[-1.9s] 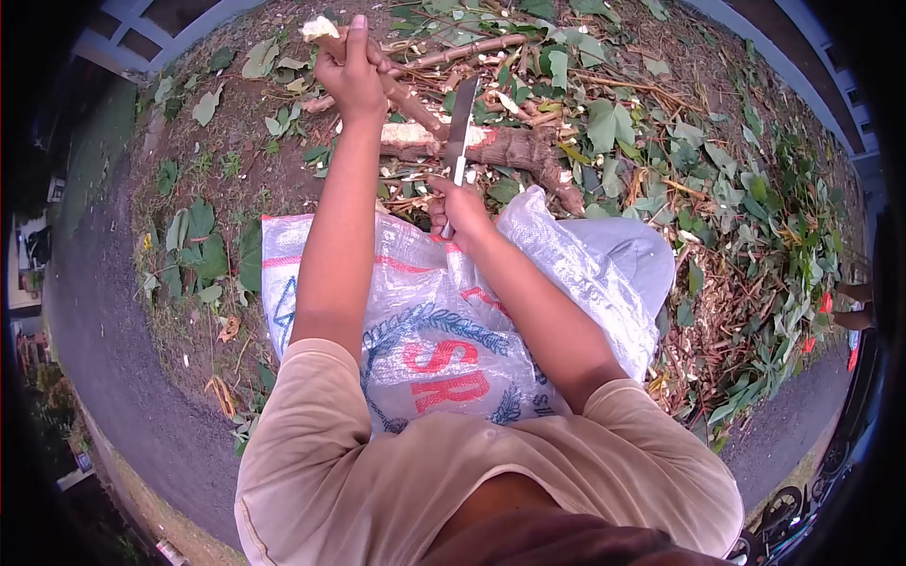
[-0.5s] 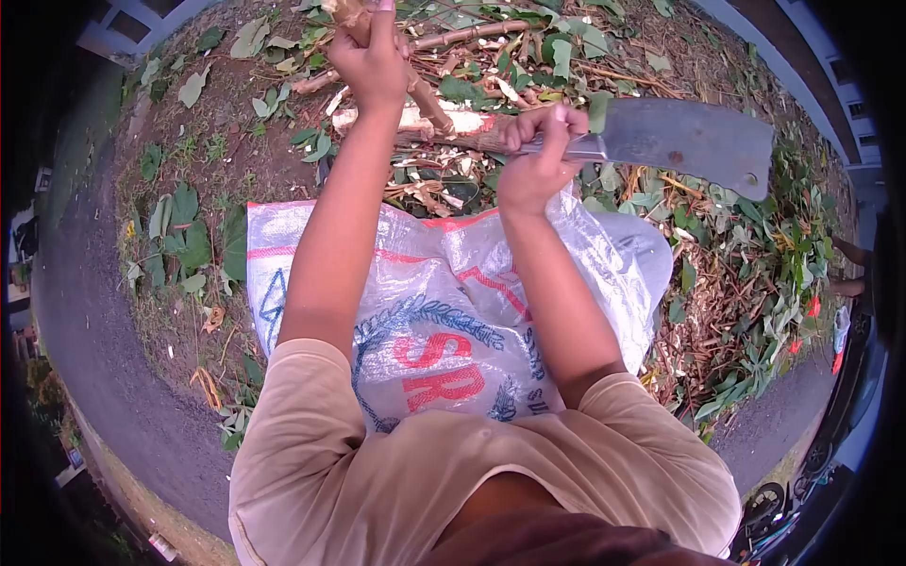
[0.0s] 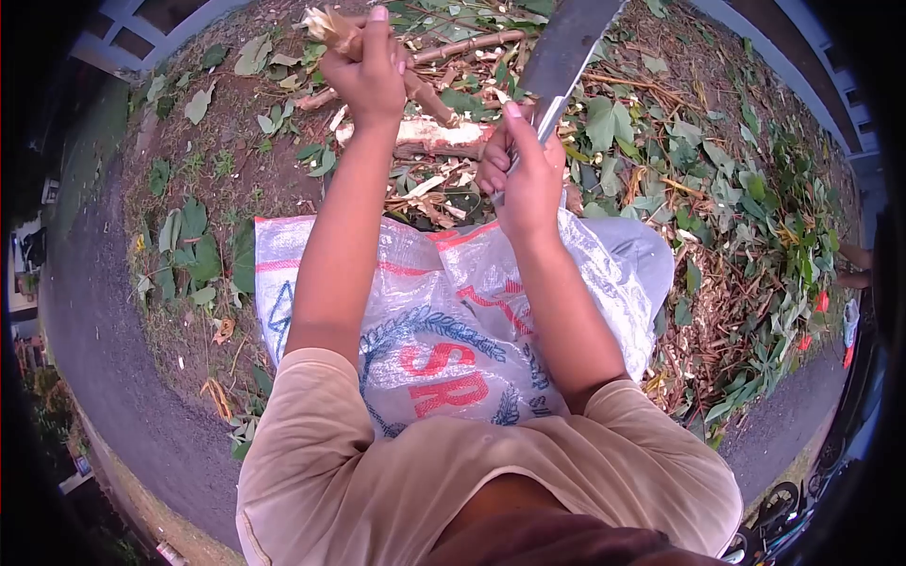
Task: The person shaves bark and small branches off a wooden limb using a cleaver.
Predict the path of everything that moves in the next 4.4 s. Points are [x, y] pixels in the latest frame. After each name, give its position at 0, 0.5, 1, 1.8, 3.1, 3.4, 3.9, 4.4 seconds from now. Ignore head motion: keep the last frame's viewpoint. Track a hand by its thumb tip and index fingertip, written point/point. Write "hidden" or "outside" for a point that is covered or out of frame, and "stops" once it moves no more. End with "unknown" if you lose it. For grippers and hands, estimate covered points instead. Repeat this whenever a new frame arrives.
steel cleaver: [561, 64] [461, 134] [532, 102] [463, 137] [656, 111] [466, 141] [583, 128] [533, 89]
short wooden stick with chopped end: [392, 71] [391, 79] [395, 79] [388, 77] [377, 92] [372, 86] [388, 86] [378, 86]
left hand: [379, 21]/[384, 40] [371, 23]/[380, 37] [356, 31]/[389, 48] [331, 29]/[385, 41] [324, 36]/[335, 59] [332, 33]/[343, 51] [348, 23]/[362, 48] [340, 30]/[351, 51]
right hand: [512, 112]/[509, 130] [440, 166]/[445, 178] [471, 149]/[472, 160] [444, 174]/[453, 187] [548, 105]/[540, 122] [440, 168]/[442, 183] [487, 140]/[483, 155] [502, 115]/[499, 134]

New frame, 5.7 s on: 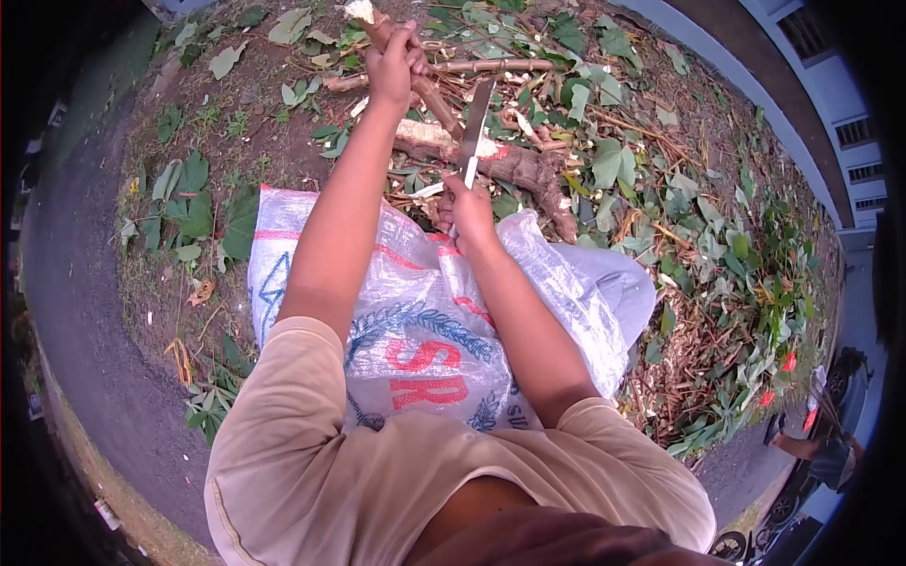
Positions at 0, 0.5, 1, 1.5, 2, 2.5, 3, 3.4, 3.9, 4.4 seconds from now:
steel cleaver: [474, 137] [629, 170] [560, 126] [475, 150] [646, 143] [525, 126] [481, 154] [627, 113] [483, 146] [463, 151]
short wooden stick with chopped end: [412, 75] [422, 84] [420, 83] [409, 85] [429, 85] [442, 77] [443, 87] [453, 93] [428, 73] [427, 82]
left hand: [410, 23]/[414, 41] [398, 16]/[396, 35] [393, 20]/[391, 37] [385, 25]/[384, 44] [419, 25]/[414, 40] [451, 28]/[444, 44] [447, 32]/[438, 47] [465, 44]/[460, 61] [444, 21]/[434, 36] [433, 31]/[426, 39]
right hand: [446, 174]/[452, 189] [533, 144]/[525, 159] [531, 142]/[523, 160] [446, 178]/[448, 191] [546, 136]/[541, 147] [501, 148]/[496, 165] [443, 184]/[448, 197] [586, 130]/[561, 147] [464, 167]/[463, 183] [442, 182]/[444, 193]

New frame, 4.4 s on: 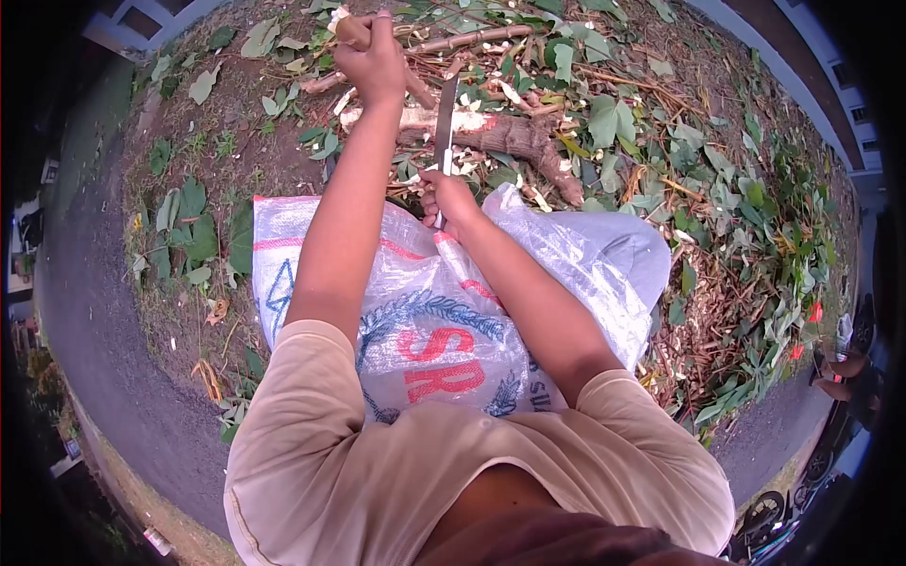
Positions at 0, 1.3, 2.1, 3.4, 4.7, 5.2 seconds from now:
steel cleaver: [446, 130] [633, 68] [601, 91] [487, 96] [462, 123] [492, 112]
short wooden stick with chopped end: [392, 68] [398, 75] [420, 70] [391, 75] [400, 69] [414, 75]
left hand: [387, 16]/[382, 25] [377, 24]/[387, 45] [422, 33]/[432, 51] [369, 14]/[365, 31] [396, 15]/[391, 32] [412, 22]/[412, 40]
right hand: [430, 165]/[434, 176] [523, 93]/[514, 113] [517, 115]/[513, 126] [467, 126]/[468, 140] [442, 152]/[442, 165] [456, 153]/[459, 163]

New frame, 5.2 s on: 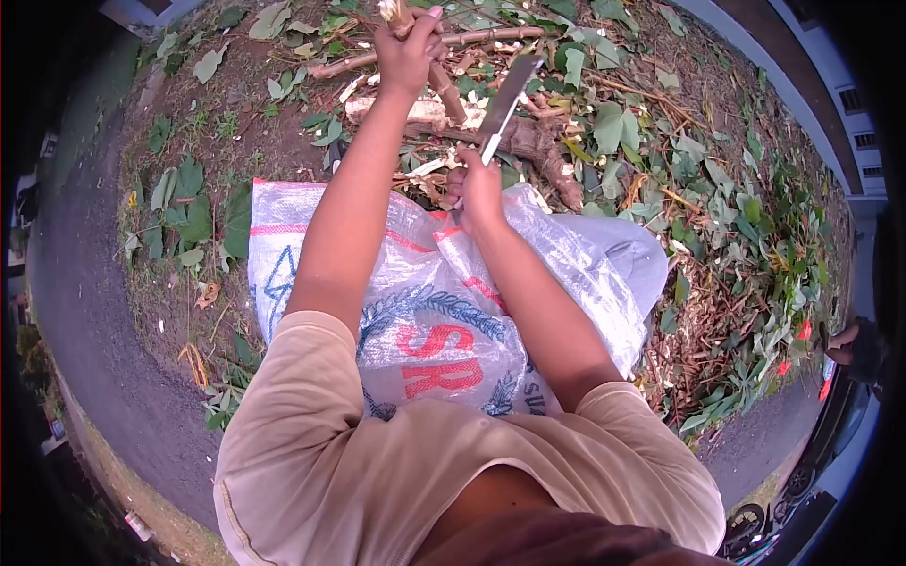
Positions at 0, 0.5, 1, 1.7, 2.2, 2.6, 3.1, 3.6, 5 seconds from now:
steel cleaver: [504, 110] [618, 72] [475, 125] [484, 113] [639, 129] [494, 118] [479, 122] [655, 73] [502, 90]
short wooden stick with chopped end: [430, 67] [418, 70] [416, 65] [425, 58] [424, 72] [421, 59] [422, 66] [440, 70] [409, 74]
left hand: [434, 13]/[432, 32] [405, 11]/[407, 30] [408, 13]/[412, 27] [412, 12]/[426, 25] [409, 16]/[407, 30] [418, 9]/[416, 20] [415, 9]/[412, 21] [441, 10]/[429, 21] [376, 15]/[377, 32]
right hand: [465, 149]/[467, 158] [570, 93]/[556, 112] [445, 148]/[446, 161] [444, 155]/[446, 168] [527, 115]/[523, 124] [477, 135]/[473, 147] [443, 155]/[444, 163] [562, 91]/[556, 102] [507, 109]/[498, 124]

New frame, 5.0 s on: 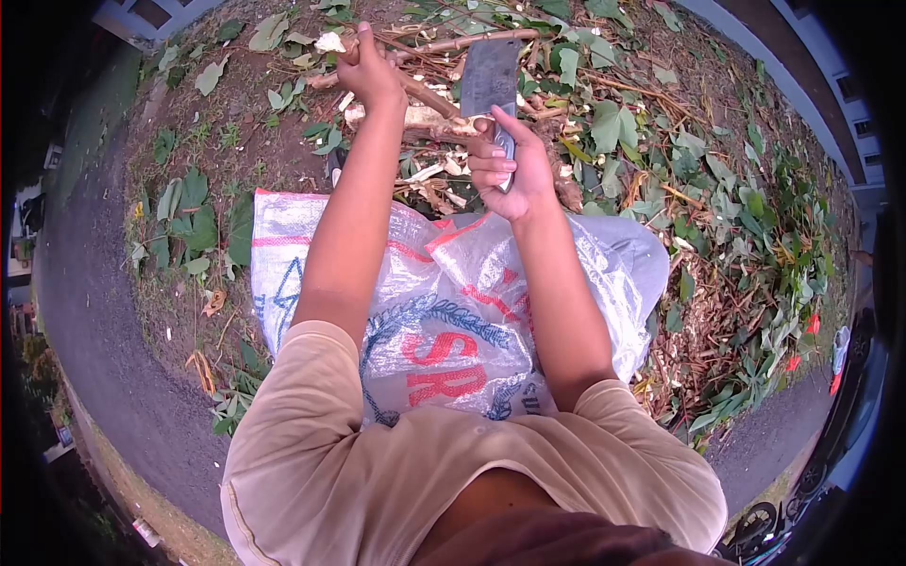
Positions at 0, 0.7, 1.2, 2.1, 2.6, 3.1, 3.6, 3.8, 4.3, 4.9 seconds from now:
steel cleaver: [491, 92] [503, 101] [463, 127] [481, 121] [469, 120] [578, 57] [476, 112] [549, 63] [474, 119] [468, 116]
left hand: [365, 24]/[368, 41] [357, 29]/[360, 45] [388, 23]/[379, 37] [384, 22]/[387, 38] [400, 23]/[409, 37] [375, 27]/[383, 49] [370, 23]/[378, 36] [382, 21]/[392, 40] [379, 15]/[385, 36] [372, 19]/[373, 42]
right hand: [497, 111]/[489, 126] [498, 114]/[494, 129] [429, 160]/[432, 171] [474, 131]/[471, 142] [440, 154]/[440, 165] [518, 96]/[513, 107] [464, 135]/[460, 146] [505, 104]/[499, 117] [448, 146]/[444, 156] [435, 157]/[433, 166]

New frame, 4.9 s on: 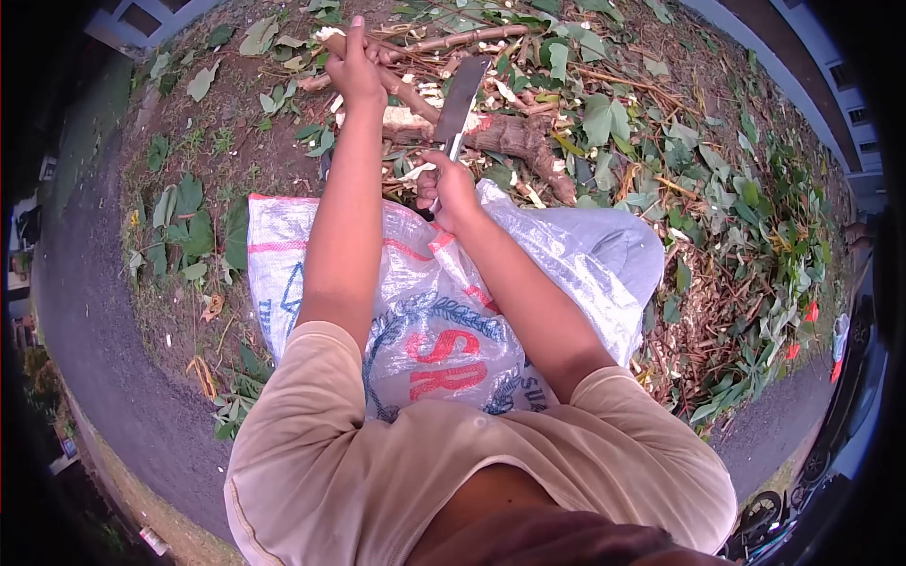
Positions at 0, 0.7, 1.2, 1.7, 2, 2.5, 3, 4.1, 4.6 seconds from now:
steel cleaver: [457, 113] [445, 115] [571, 83] [480, 112] [582, 112] [486, 104] [452, 127] [515, 99] [458, 124]
short wooden stick with chopped end: [385, 79] [376, 78] [400, 79] [408, 76] [409, 74] [370, 86] [369, 85] [391, 80] [383, 79]
left hand: [359, 21]/[361, 43] [344, 32]/[338, 36] [371, 15]/[381, 32] [367, 15]/[385, 38] [388, 24]/[388, 42] [326, 40]/[326, 55] [321, 42]/[325, 56] [353, 29]/[355, 49] [347, 31]/[350, 45]
right hand: [426, 155]/[424, 164] [418, 160]/[420, 164] [503, 97]/[502, 106] [455, 133]/[451, 146] [518, 111]/[512, 118] [461, 129]/[458, 142] [422, 163]/[420, 174] [491, 107]/[490, 125] [427, 156]/[423, 169]

